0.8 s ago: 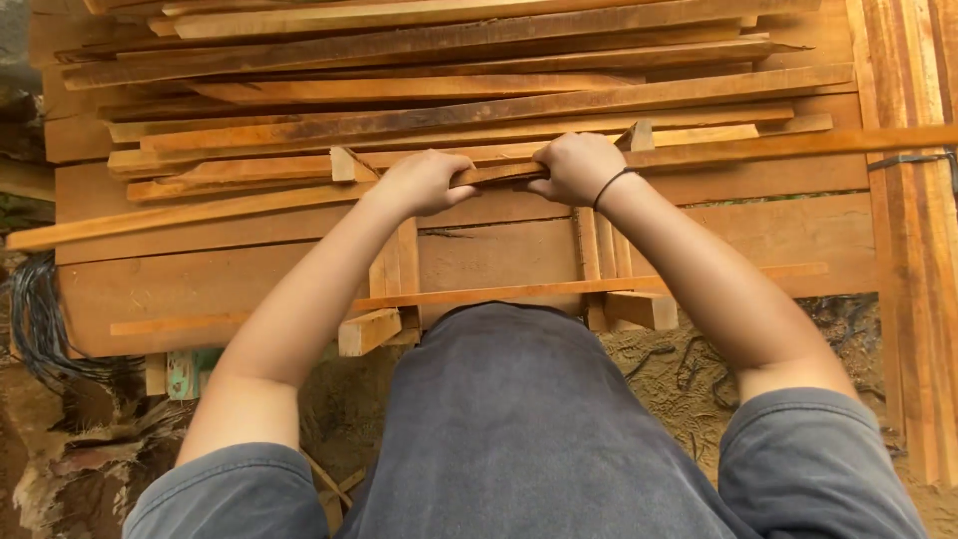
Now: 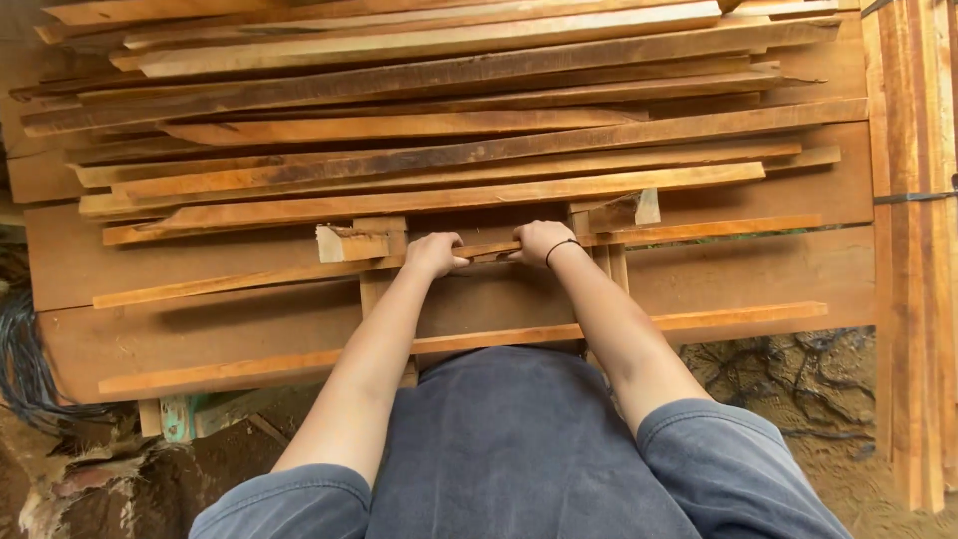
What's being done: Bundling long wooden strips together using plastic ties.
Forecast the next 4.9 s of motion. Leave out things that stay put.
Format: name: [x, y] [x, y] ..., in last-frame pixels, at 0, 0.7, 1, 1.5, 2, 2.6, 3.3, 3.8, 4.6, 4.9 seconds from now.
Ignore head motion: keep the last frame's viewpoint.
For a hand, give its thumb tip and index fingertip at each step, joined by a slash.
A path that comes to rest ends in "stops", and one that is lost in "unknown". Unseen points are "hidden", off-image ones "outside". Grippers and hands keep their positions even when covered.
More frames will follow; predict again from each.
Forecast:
orange wooden strip with dark brown patch: [476, 252] [470, 264] [471, 279] [458, 297] [457, 327] [461, 339] [461, 338] [469, 325] stops
pale wooden strip with tapered end: [461, 199] [461, 199] [461, 199] [461, 199] [461, 199] [461, 199] [461, 199] [457, 187] [491, 166] [490, 247]
left hand: [465, 267]/[460, 254] [471, 268]/[459, 253] [459, 284]/[452, 268] [468, 283]/[450, 271] [468, 313]/[449, 297] [462, 306]/[447, 302] [455, 298]/[445, 308] [443, 213]/[432, 181] [461, 173]/[433, 142] [457, 258]/[441, 236]
right hand: [509, 260]/[519, 248] [492, 263]/[515, 248] [501, 283]/[521, 259] [490, 280]/[511, 270] [495, 309]/[521, 289] [505, 304]/[524, 300] [503, 299]/[516, 300] [514, 209]/[523, 179] [513, 167]/[543, 135] [521, 248]/[538, 208]

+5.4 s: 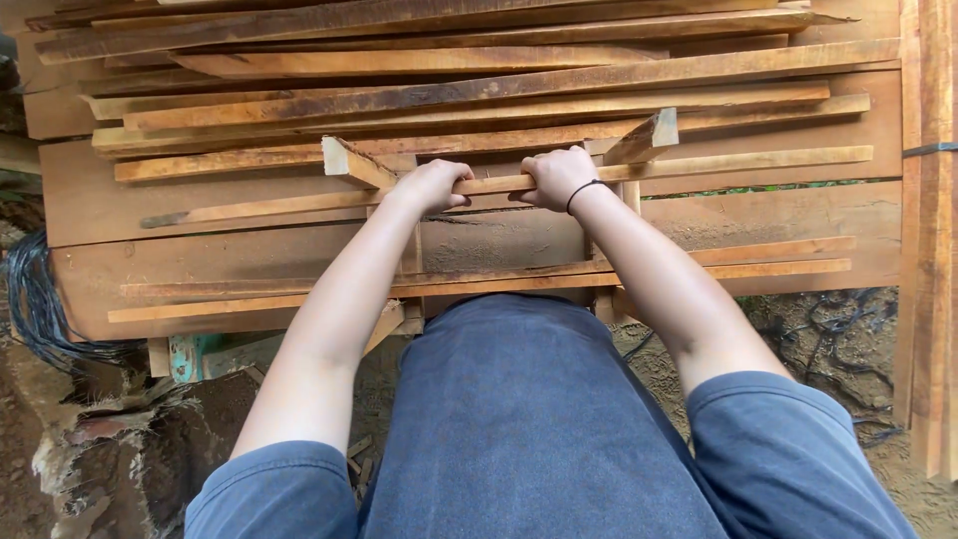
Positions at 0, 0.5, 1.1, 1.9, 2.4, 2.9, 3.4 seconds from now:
pale wooden strip with tapered end: [501, 184] [492, 205] [489, 207] [481, 222] [480, 225] [486, 242] [484, 239]
left hand: [467, 206]/[468, 185] [462, 220]/[462, 198] [473, 231]/[461, 195] [469, 237]/[449, 223] [471, 220]/[455, 220] [476, 252]/[456, 239] [470, 237]/[455, 225]
right hand: [522, 199]/[531, 177] [517, 216]/[532, 197] [514, 220]/[530, 192] [512, 236]/[534, 212] [500, 221]/[525, 219] [506, 253]/[526, 232] [505, 238]/[520, 220]

